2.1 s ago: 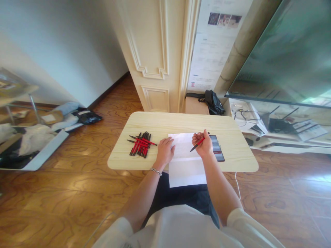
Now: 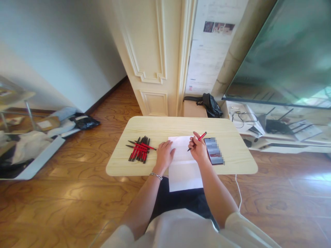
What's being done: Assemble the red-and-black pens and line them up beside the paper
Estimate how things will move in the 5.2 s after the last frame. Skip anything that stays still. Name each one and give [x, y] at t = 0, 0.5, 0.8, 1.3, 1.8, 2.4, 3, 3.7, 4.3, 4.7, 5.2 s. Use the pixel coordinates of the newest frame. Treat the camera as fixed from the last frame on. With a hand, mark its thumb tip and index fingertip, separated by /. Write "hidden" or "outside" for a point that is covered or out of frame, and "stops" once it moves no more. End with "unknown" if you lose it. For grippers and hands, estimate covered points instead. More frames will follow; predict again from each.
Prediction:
red-and-black pen: [198, 141] [198, 147] [199, 145] [191, 152] [197, 153] [205, 128] [202, 130] stops
left hand: [174, 149]/[174, 142] [180, 159]/[180, 155] [191, 163]/[191, 158] [185, 149]/[186, 151] [196, 147]/[197, 149] [173, 153]/[172, 151] [171, 156]/[170, 153] [154, 158]/[154, 157] [148, 156]/[149, 154] [153, 150]/[154, 149] [153, 147]/[157, 149]
right hand: [196, 135]/[194, 133] [209, 136]/[200, 143] [211, 138]/[205, 137] [200, 160]/[195, 152] [199, 156]/[196, 155] [205, 129]/[205, 130] [202, 131]/[203, 132] [164, 148]/[164, 149] [160, 150]/[161, 149] [176, 150]/[175, 151] [188, 151]/[186, 152]

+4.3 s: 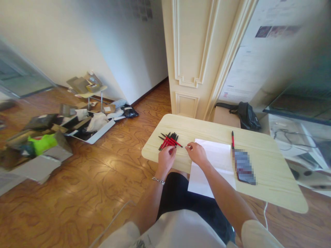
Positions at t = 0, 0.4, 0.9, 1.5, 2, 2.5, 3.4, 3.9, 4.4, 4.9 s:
red-and-black pen: [175, 142] [176, 142] [178, 140] [200, 150] [210, 159] [208, 158] [208, 158] [207, 159] [213, 158] [214, 170]
left hand: [176, 149]/[177, 148] [180, 146]/[182, 146] [181, 143]/[184, 146] [205, 164]/[207, 163] [211, 173]/[214, 173] [202, 165]/[203, 164] [199, 164]/[200, 165] [202, 159]/[199, 161] [207, 161]/[205, 163] [212, 163]/[209, 164]
right hand: [187, 147]/[187, 146] [202, 152]/[200, 152] [214, 156]/[212, 156] [225, 160]/[223, 160] [228, 163]/[225, 163] [226, 164]/[224, 163] [219, 164]/[217, 163] [220, 163]/[217, 162] [215, 156]/[213, 156] [212, 154]/[208, 156]

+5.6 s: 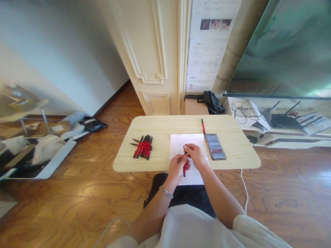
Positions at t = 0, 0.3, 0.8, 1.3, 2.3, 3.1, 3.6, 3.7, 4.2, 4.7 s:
red-and-black pen: [185, 165] [184, 166] [185, 166] [184, 166] [185, 167] [177, 172] stops
left hand: [187, 156]/[187, 158] [186, 155]/[187, 158] [187, 156]/[188, 157] [187, 156]/[187, 157] [188, 157]/[187, 155] [181, 160]/[182, 159] stops
right hand: [186, 146]/[184, 148] [186, 146]/[183, 147] [185, 147]/[185, 148] [186, 146]/[183, 148] [186, 148]/[184, 147] [183, 144]/[184, 141] [181, 145]/[182, 148] [183, 145]/[182, 149] [185, 146]/[186, 150] [185, 147]/[187, 151]

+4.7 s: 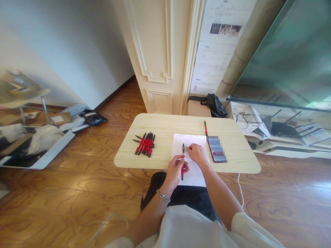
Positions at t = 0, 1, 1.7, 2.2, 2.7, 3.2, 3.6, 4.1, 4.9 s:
red-and-black pen: [182, 170] [184, 171] [187, 167] [190, 168] [186, 167] [190, 165] [198, 151] [196, 151] [196, 150]
thin ink refill: [184, 154] [189, 149] stops
left hand: [184, 158]/[185, 157] [187, 160]/[187, 158] [189, 155]/[187, 155] [192, 157]/[191, 157] [187, 156]/[186, 155] [191, 154]/[188, 153] [184, 157]/[184, 155] [183, 162]/[184, 159] [177, 159]/[176, 158]
right hand: [188, 147]/[189, 151] [190, 147]/[190, 152] [190, 154]/[186, 158] [193, 151]/[192, 150] [192, 147]/[192, 148] [190, 163]/[190, 162] [199, 150]/[199, 150] [197, 150]/[197, 151] [201, 150]/[200, 151]

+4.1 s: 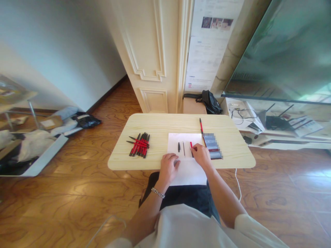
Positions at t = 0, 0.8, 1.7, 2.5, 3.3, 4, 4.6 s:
red-and-black pen: [192, 149] [191, 148] [185, 148] [177, 154] [180, 156] [177, 156] [177, 156]
left hand: [179, 161]/[180, 158] [172, 159]/[171, 157] [186, 158]/[184, 151] [180, 157]/[180, 154] [182, 158]/[183, 155] [180, 159]/[181, 156] [180, 159]/[180, 155]
right hand: [192, 148]/[193, 149] [196, 148]/[195, 149] [186, 147]/[185, 148] [188, 146]/[188, 146] [185, 149]/[183, 149] [184, 145]/[185, 146] [187, 140]/[185, 139]

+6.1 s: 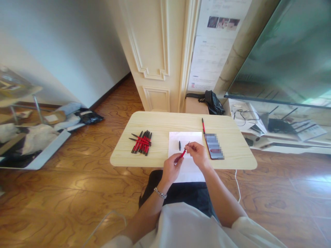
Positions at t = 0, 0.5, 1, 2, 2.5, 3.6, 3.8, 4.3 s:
red-and-black pen: [181, 156] [181, 156] [175, 155] [175, 155] [178, 157] [178, 157] [178, 157] [172, 157]
thin ink refill: [187, 147] [186, 147] [178, 145] [179, 144] [184, 145] [184, 145] [184, 145] [176, 145]
left hand: [183, 159]/[184, 155] [183, 159]/[184, 156] [178, 158]/[178, 155] [178, 157]/[178, 155] [181, 159]/[181, 156] [180, 159]/[181, 156] [180, 159]/[181, 156] [175, 159]/[175, 156]
right hand: [187, 147]/[186, 148] [186, 148]/[187, 149] [182, 144]/[181, 143] [188, 140]/[185, 139] [190, 137]/[188, 135] [189, 137]/[188, 135] [187, 140]/[186, 138] [176, 143]/[179, 144]

